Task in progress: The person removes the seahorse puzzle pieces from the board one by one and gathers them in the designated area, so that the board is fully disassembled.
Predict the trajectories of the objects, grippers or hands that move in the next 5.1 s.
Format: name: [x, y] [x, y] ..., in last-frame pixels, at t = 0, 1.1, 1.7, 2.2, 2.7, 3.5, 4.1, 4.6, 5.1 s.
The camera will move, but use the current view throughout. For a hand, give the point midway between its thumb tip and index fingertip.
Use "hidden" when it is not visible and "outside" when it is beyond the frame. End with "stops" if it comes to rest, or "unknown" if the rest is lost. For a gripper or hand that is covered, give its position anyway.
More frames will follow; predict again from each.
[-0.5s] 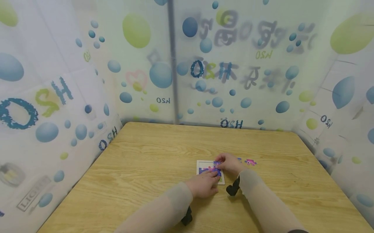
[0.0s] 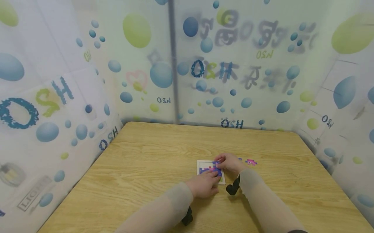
blue-purple corner puzzle piece: [216, 164] [233, 160] [258, 161] [265, 163] stops
right hand: [213, 164] [230, 159] [256, 160] [263, 163] [263, 162] [234, 156] [217, 167] stops

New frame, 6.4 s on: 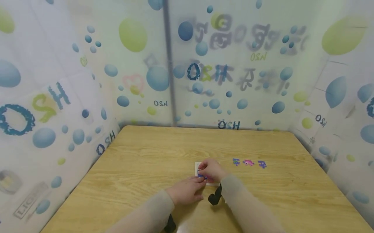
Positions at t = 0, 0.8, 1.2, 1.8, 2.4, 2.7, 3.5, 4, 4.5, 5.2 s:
right hand: [195, 172] [196, 173] [196, 173] [196, 173] [196, 173] [196, 172] [197, 172] [198, 171] [198, 171] [201, 166]

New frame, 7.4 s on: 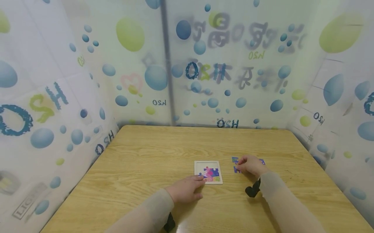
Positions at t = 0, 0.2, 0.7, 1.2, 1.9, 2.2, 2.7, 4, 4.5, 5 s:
right hand: [234, 167] [229, 165] [211, 165] [203, 169] [203, 171] [203, 172] [202, 172] [202, 172] [202, 170] [203, 169]

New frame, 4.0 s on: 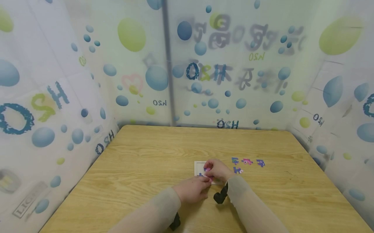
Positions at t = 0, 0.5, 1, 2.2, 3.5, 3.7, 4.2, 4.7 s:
pink center puzzle piece: [207, 171] [207, 170] [208, 171] [208, 170] [214, 165] [219, 164] [231, 164] [241, 166]
right hand: [202, 172] [202, 171] [203, 169] [205, 168] [211, 160] [216, 159] [228, 159] [237, 162]

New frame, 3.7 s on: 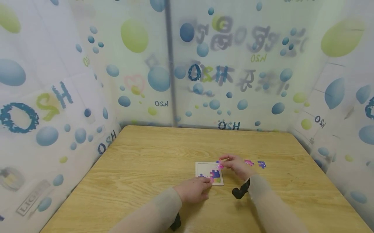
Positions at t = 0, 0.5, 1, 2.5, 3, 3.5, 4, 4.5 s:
pink center puzzle piece: [220, 165] [232, 165] [242, 167] [250, 172] stops
right hand: [217, 160] [229, 160] [238, 163] [248, 169] [249, 168] [237, 164] [216, 167] [210, 172]

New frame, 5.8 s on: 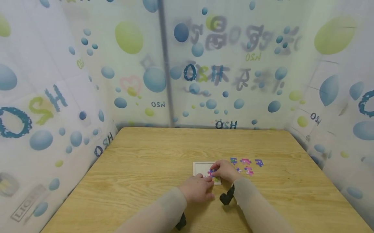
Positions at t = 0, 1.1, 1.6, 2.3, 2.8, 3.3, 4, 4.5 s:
blue puzzle piece with a pink tab: [212, 173] [212, 173] [212, 172] [212, 172] [213, 173] [213, 172] [220, 168] [241, 168]
right hand: [208, 173] [208, 173] [208, 172] [210, 171] [210, 170] [210, 169] [217, 166] [238, 167]

